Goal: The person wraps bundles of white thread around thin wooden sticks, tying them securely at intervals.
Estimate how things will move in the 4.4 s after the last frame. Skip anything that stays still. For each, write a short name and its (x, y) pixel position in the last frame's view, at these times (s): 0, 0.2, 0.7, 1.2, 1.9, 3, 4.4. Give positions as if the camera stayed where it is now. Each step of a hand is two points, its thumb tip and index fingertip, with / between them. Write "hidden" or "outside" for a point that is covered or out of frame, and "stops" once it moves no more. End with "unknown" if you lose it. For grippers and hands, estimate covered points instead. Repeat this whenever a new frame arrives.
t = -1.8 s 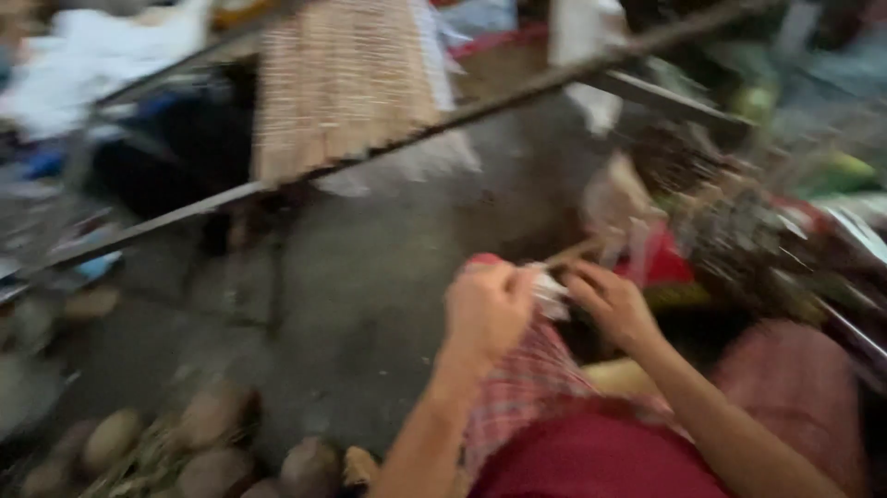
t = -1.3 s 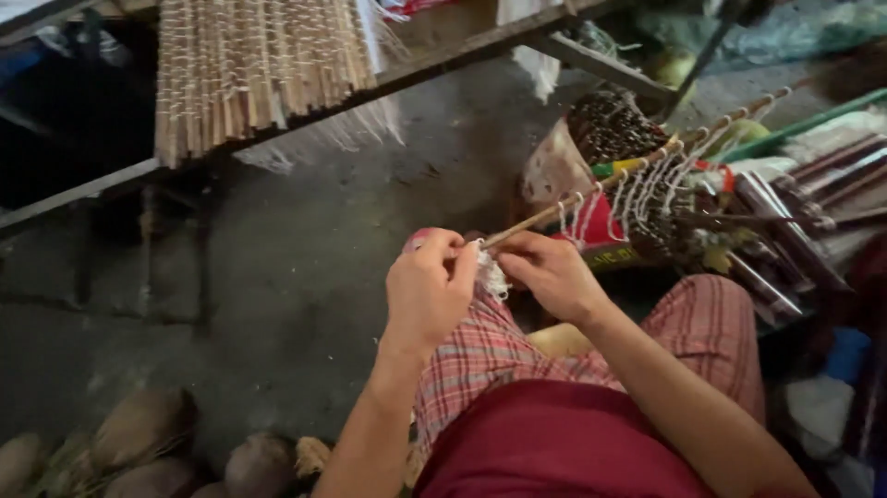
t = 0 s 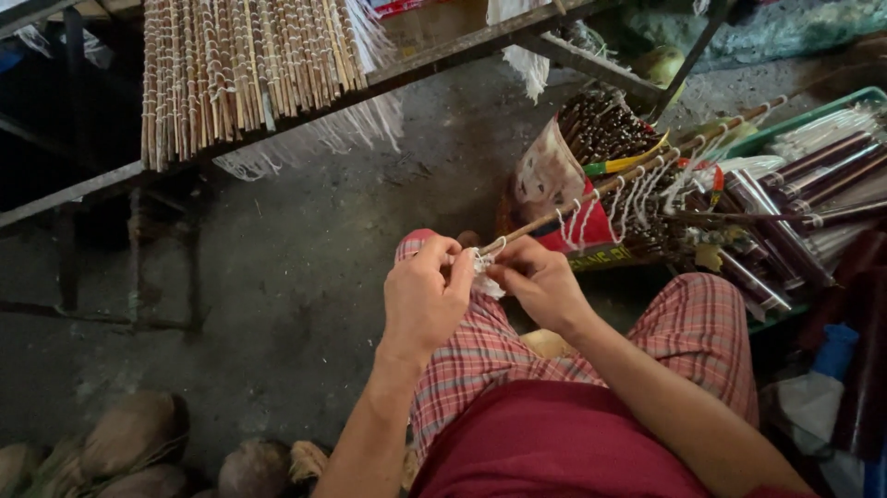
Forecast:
wooden stick with hanging white threads: (635, 172) (631, 173) (612, 180) (616, 177) (616, 178) (603, 189) (548, 156)
white thread bundle: (484, 275) (481, 276) (484, 279) (481, 277) (482, 282) (483, 281) (433, 266)
left hand: (474, 255)/(465, 255) (469, 249)/(459, 256) (481, 260)/(442, 273) (482, 266)/(447, 274) (468, 264)/(456, 268) (486, 260)/(439, 270) (405, 236)/(383, 234)
right hand: (490, 266)/(491, 259) (501, 263)/(495, 258) (502, 263)/(495, 255) (514, 249)/(509, 247) (510, 254)/(507, 255) (504, 273)/(503, 280) (699, 150)/(700, 154)

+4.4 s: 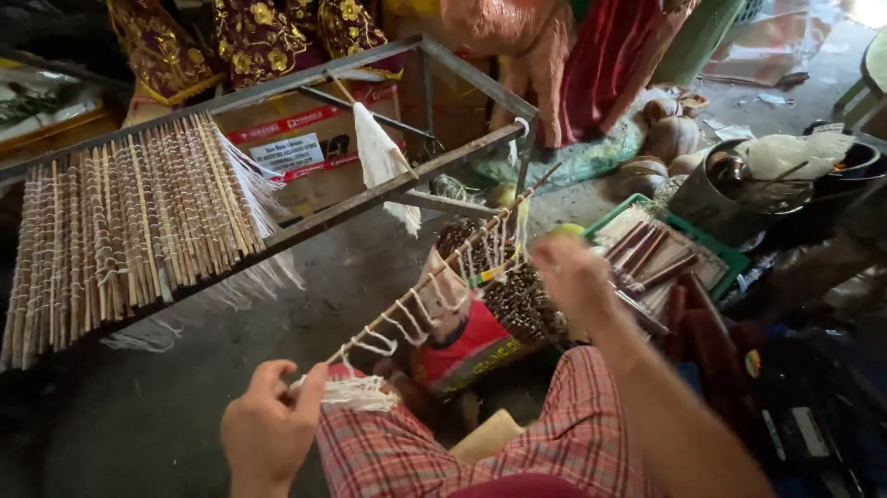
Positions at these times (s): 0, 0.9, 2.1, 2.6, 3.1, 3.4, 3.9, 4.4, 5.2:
wooden stick with hanging white threads: (430, 278) (419, 307) hidden hidden (475, 284) (472, 290) (467, 291) (370, 194) (237, 108)
white thread bundle: (349, 393) (310, 400) outside outside (371, 475) stops
left hand: (319, 371)/(296, 375) (261, 387)/(219, 391) outside (399, 456)/(395, 469) (343, 350)/(317, 388) (335, 351)/(328, 388) (342, 368)/(334, 391) (265, 313)/(261, 316) (225, 161)/(221, 187)
right hand: (532, 256)/(534, 259) (577, 253)/(543, 246) unknown

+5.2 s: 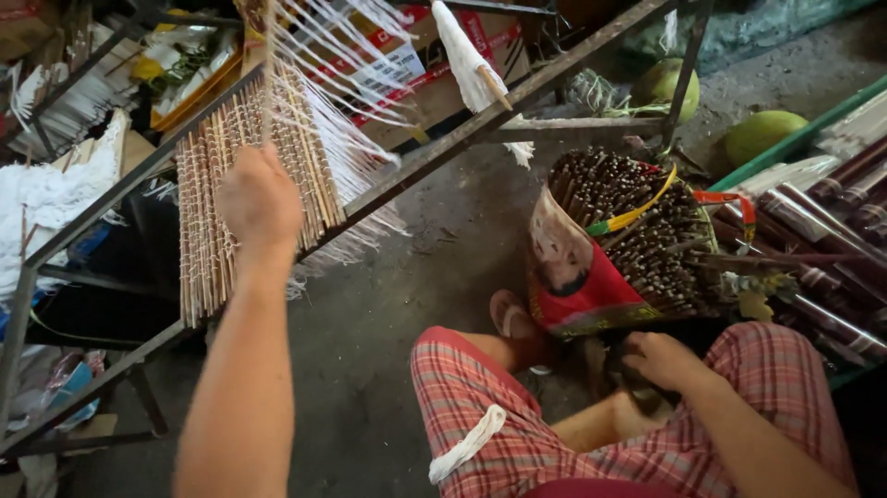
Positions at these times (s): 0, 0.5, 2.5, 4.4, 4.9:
wooden stick with hanging white threads: (269, 76) (311, 138) hidden hidden hidden
left hand: (271, 145)/(278, 173) (334, 185)/(330, 203) unknown
right hand: (626, 359)/(627, 347) (624, 354)/(622, 342) (630, 351)/(633, 343) (659, 243)/(660, 252) (732, 189)/(728, 189)

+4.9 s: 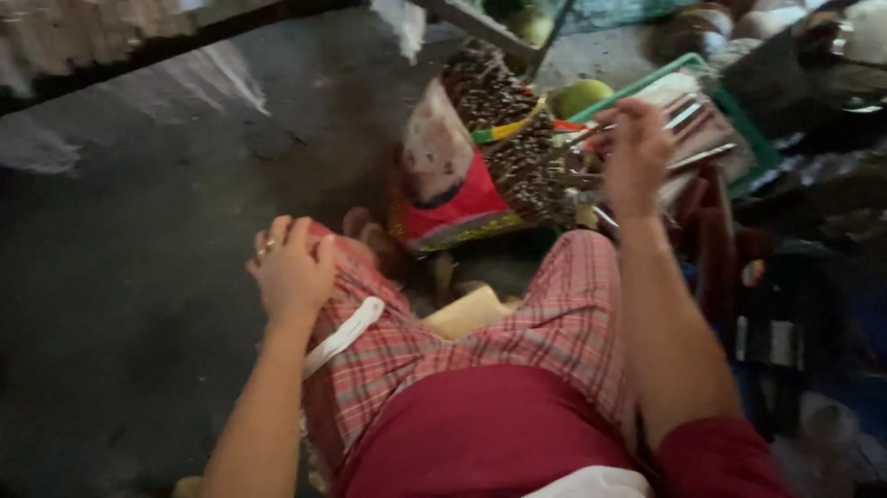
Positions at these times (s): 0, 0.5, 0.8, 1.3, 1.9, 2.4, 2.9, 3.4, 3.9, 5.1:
white thread bundle: (345, 335) (345, 335) (345, 335) (345, 335) (345, 335) (350, 337) (293, 314) (272, 326) (282, 326) (435, 188)
thin brown wooden stick: hidden hidden hidden hidden (502, 269) (523, 265) (500, 277) (489, 299) (497, 296) (443, 98)
left hand: (330, 242)/(308, 225) (327, 243)/(306, 224) (327, 245)/(306, 226) (332, 244)/(307, 225) (303, 342)/(304, 355) (377, 334)/(332, 291) (285, 319)/(279, 291) (242, 326)/(237, 290) (254, 326)/(250, 288) (408, 310)/(403, 271)
right hand: (614, 111)/(611, 111) (511, 195)/(516, 182) (524, 186)/(519, 178) unknown

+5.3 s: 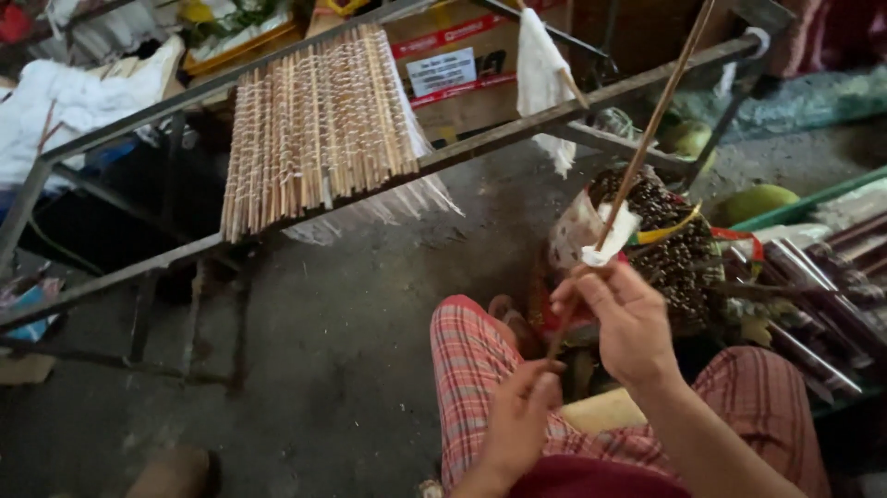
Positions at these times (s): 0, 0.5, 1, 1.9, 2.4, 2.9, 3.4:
white thread bundle: (611, 235) (563, 349) (525, 331) (534, 341) (524, 346) (512, 354) (529, 350)
thin brown wooden stick: (631, 173) (591, 296) (526, 332) (510, 333) (514, 331) (527, 336) (520, 330)
left hand: (549, 374)/(563, 367) (472, 362)/(470, 358) (519, 340)/(503, 354) (517, 342)/(489, 366) (520, 342)/(490, 368) (538, 349)/(494, 371) (515, 346)/(491, 370)
right hand: (585, 276)/(569, 284) (711, 237)/(698, 241) (543, 335)/(529, 327) (580, 301)/(571, 309) (564, 314)/(552, 316) (523, 367)/(518, 364) (547, 330)/(545, 320)

